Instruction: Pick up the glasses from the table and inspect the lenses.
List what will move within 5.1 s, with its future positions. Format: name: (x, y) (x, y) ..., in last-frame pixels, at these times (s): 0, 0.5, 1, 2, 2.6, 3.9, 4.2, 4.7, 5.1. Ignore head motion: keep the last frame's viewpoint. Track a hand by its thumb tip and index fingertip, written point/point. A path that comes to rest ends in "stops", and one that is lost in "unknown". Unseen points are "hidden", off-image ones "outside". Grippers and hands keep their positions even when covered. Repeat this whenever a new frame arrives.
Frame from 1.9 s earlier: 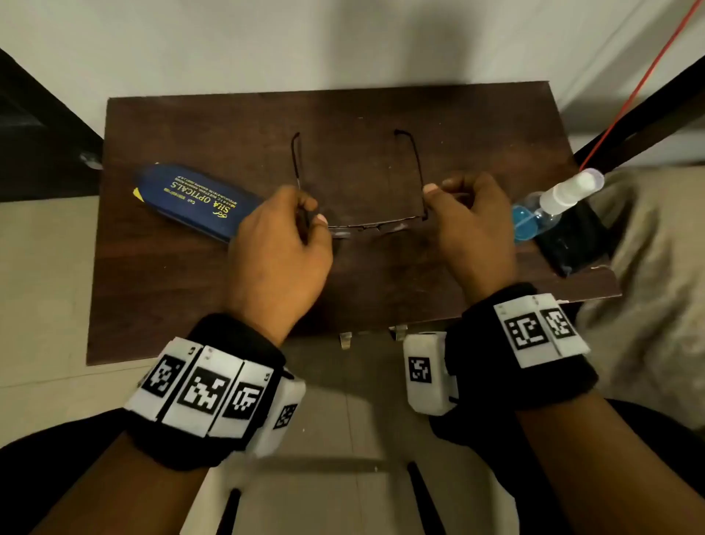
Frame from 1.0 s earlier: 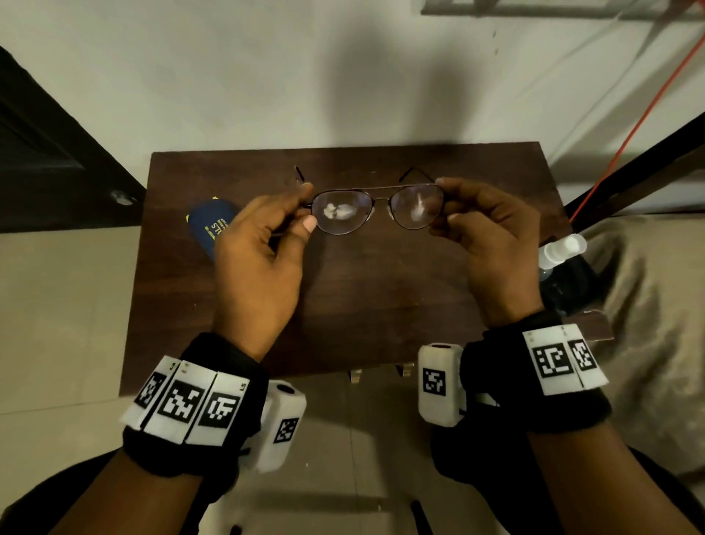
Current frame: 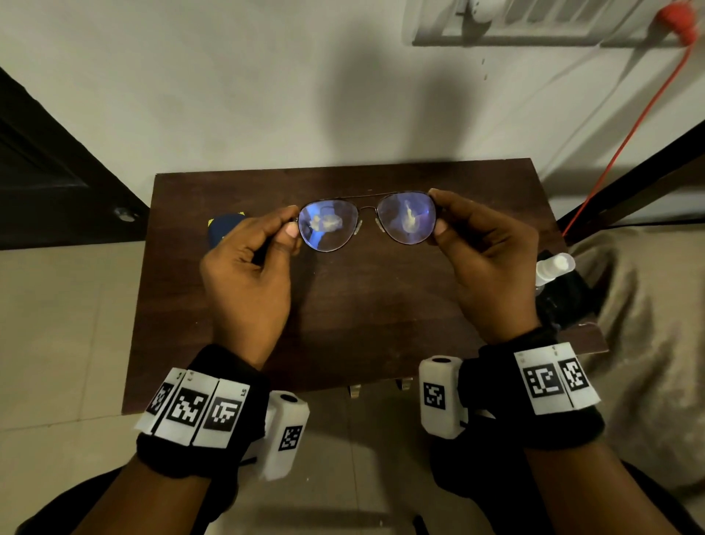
thin metal-framed glasses: (367, 208) (369, 213) (370, 235) (368, 226) (366, 233) (371, 220) (371, 246) (364, 265) (364, 263)
left hand: (288, 225)/(288, 205) (289, 224)/(285, 202) (303, 233)/(289, 210) (297, 229)/(293, 213) (287, 220)/(282, 201) (299, 227)/(295, 208) (312, 251)/(314, 238) (315, 265)/(318, 252) (312, 267)/(313, 246)
right hand: (434, 221)/(441, 186) (451, 223)/(435, 193) (435, 224)/(450, 193) (437, 221)/(448, 199) (443, 216)/(440, 201) (447, 219)/(434, 208) (427, 245)/(422, 225) (411, 261)/(406, 246) (417, 252)/(424, 239)

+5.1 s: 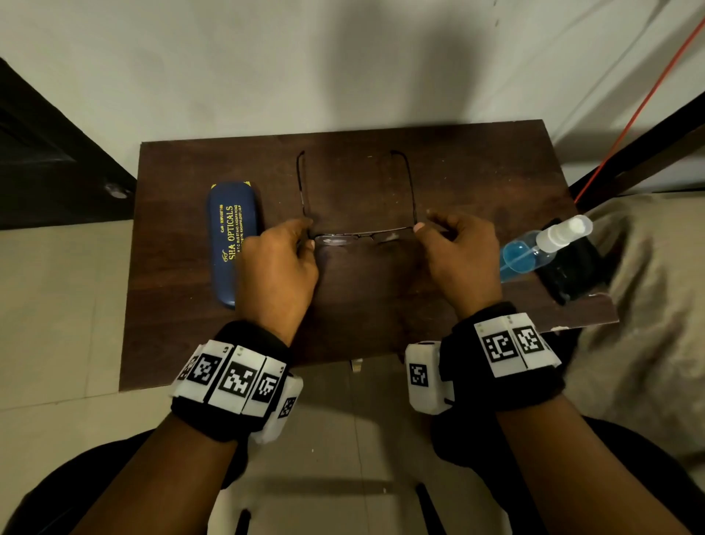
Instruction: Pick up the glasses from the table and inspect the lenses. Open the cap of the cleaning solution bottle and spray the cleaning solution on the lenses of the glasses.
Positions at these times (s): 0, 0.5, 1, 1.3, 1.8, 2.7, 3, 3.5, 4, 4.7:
clear spray bottle of blue solution: (534, 249) (534, 249) (540, 259) (534, 253) (463, 272) (399, 275) (401, 269) (429, 246) (460, 243) (463, 246)
small clear plastic cap: (577, 227) (577, 227) (579, 230) (582, 227) (528, 253) (468, 255) (491, 247) (514, 210) (500, 230) (496, 235)
left hand: (309, 237)/(310, 215) (395, 276)/(393, 247) (521, 282)/(501, 230) (542, 275)/(525, 239) (462, 295)/(448, 249) (399, 299)/(394, 247) (402, 292)/(398, 244) (443, 266)/(426, 218) (471, 264)/(449, 220) (424, 255)/(427, 216)
right hand: (420, 219)/(427, 206) (443, 252)/(445, 233) (620, 224)/(624, 209) (561, 228)/(578, 197) (521, 232)/(512, 227) (459, 265)/(458, 245) (479, 261)/(483, 238) (499, 218)/(509, 207) (498, 228)/(524, 199) (515, 227)/(539, 196)

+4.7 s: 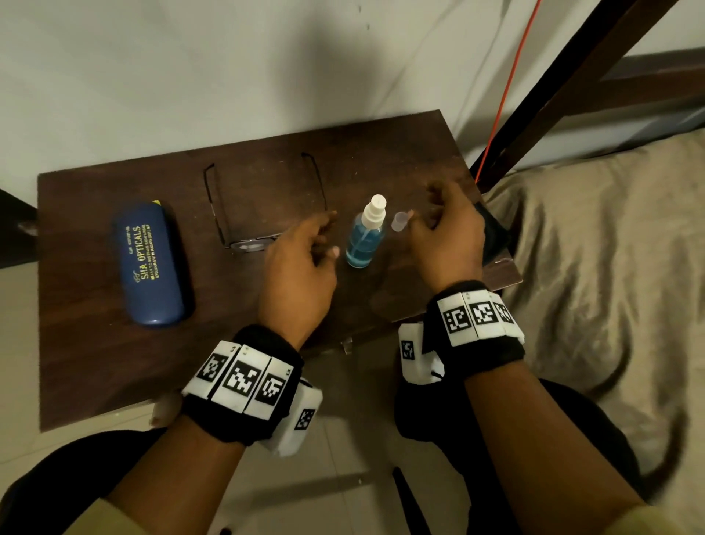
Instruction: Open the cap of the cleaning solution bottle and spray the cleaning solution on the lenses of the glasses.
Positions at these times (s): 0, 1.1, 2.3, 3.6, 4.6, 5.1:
thin metal-framed glasses: (275, 236) (276, 236) (256, 226) (272, 239) (269, 205) (268, 206)
clear spray bottle of blue solution: (367, 235) (364, 233) (355, 242) (338, 258) (315, 279) (310, 276)
left hand: (333, 249)/(330, 212) (257, 241)/(260, 228) (234, 218)/(238, 242) (243, 231)/(254, 243) (246, 203)/(256, 215) (245, 205)/(254, 215)
right hand: (413, 211)/(429, 181) (341, 248)/(377, 192) (323, 246)/(354, 151) (315, 266)/(306, 195) (287, 286)/(267, 213) (280, 285)/(265, 208)

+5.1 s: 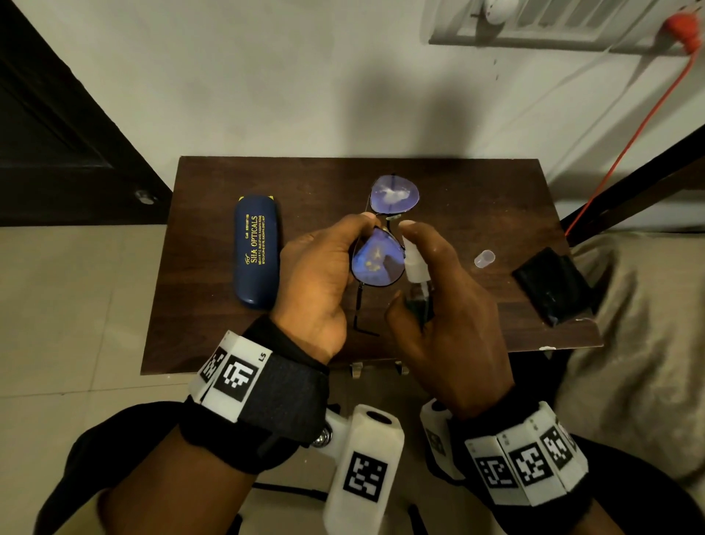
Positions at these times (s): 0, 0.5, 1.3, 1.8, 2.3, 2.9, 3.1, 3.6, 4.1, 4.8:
thin metal-framed glasses: (382, 221) (381, 216) (397, 224) (392, 227) (389, 221) (395, 226) (400, 228) (402, 233) (403, 235) (383, 229)
clear spray bottle of blue solution: (419, 293) (449, 285) (469, 276) (461, 274) (453, 274) (460, 267) (446, 274) (417, 286) (419, 286) (441, 286)
left hand: (375, 218)/(388, 229) (369, 211)/(384, 220) (388, 238)/(385, 239) (371, 235)/(371, 241) (366, 225)/(359, 242) (373, 230)/(370, 247) (380, 234)/(374, 253) (392, 248)/(382, 262) (390, 251)/(382, 268) (362, 243)/(366, 235)
right hand: (395, 296)/(402, 225) (422, 289)/(451, 213) (436, 273)/(478, 201) (436, 272)/(464, 200) (429, 273)/(457, 202) (439, 265)/(470, 203) (416, 276)/(446, 201) (380, 297)/(413, 204) (383, 292)/(409, 222) (400, 285)/(447, 215)

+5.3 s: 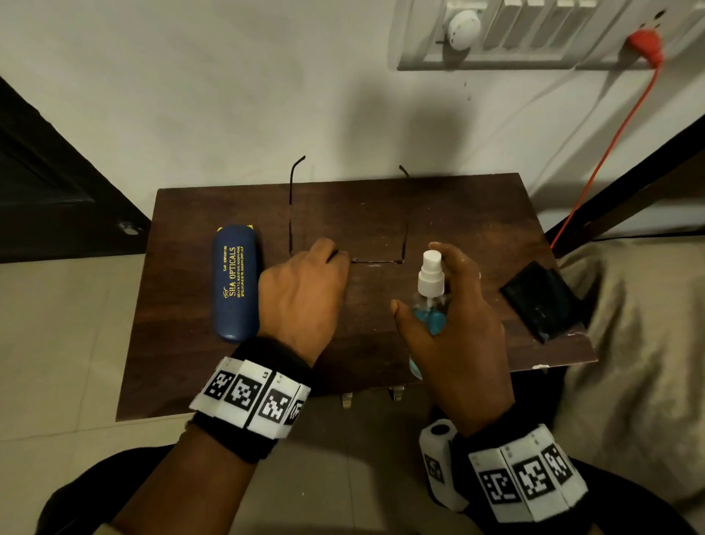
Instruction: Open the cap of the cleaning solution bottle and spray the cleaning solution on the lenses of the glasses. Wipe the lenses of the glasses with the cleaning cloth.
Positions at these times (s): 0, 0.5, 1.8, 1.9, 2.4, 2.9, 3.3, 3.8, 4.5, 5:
thin metal-framed glasses: (352, 261) (346, 271) stops
clear spray bottle of blue solution: (430, 310) (435, 305) (419, 294) (423, 297) (421, 296) (418, 295) (416, 294) (424, 296) (480, 247) (486, 245)
small clear plastic cap: (473, 276) (473, 276) (473, 276) (476, 279) (480, 271) (480, 271) (465, 274) (472, 282) (498, 217) (508, 221)
left hand: (324, 285)/(334, 273) (321, 284)/(329, 282) (411, 318)/(404, 294) (413, 320)/(406, 298) (411, 319)/(406, 284) (403, 317)/(403, 270) (401, 313)/(403, 268) (409, 315)/(408, 270) (458, 266)/(461, 235) (397, 271)/(398, 255)
right hand: (390, 307)/(431, 247) (395, 302)/(435, 268) (477, 283)/(495, 270) (462, 289)/(485, 272) (468, 268)/(488, 280) (477, 278)/(474, 265) (471, 278)/(469, 255) (470, 259)/(481, 296) (464, 260)/(478, 233) (572, 287)/(573, 267)

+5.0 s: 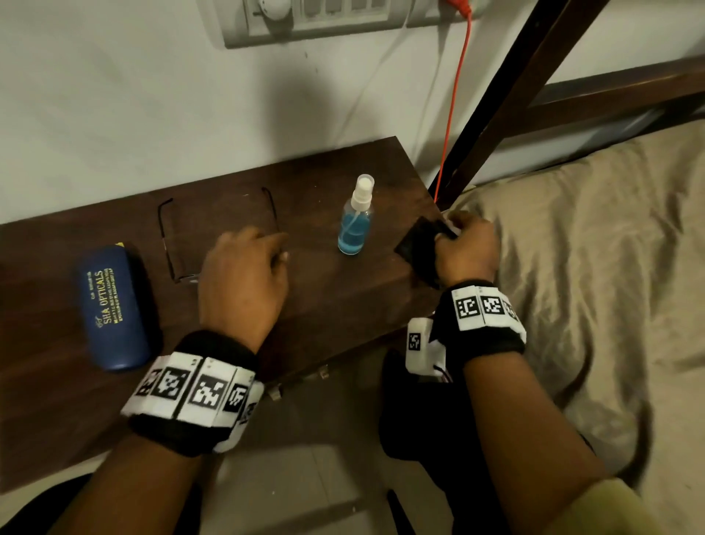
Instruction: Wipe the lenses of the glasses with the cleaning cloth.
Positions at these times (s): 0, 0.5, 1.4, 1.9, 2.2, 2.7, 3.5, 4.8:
thin metal-framed glasses: (196, 275) (227, 269) (176, 255) (182, 252) (171, 245) (177, 249) (162, 254) (155, 212)
black cleaning cloth: (424, 247) (417, 254) (264, 222) (165, 206) (145, 215) (160, 211) (122, 214) (195, 192)
left hand: (278, 256)/(279, 239) (207, 288)/(210, 279) (174, 249)/(186, 273) (189, 247)/(197, 246) (184, 237)/(191, 239) (194, 246)/(205, 242) (180, 242)/(196, 242) (164, 224)/(177, 219)
right hand: (447, 232)/(446, 214) (426, 255)/(445, 249) (309, 215)/(311, 204) (273, 236)/(254, 206) (261, 250)/(236, 216) (273, 238)/(248, 210) (242, 259)/(208, 231) (276, 208)/(266, 176)

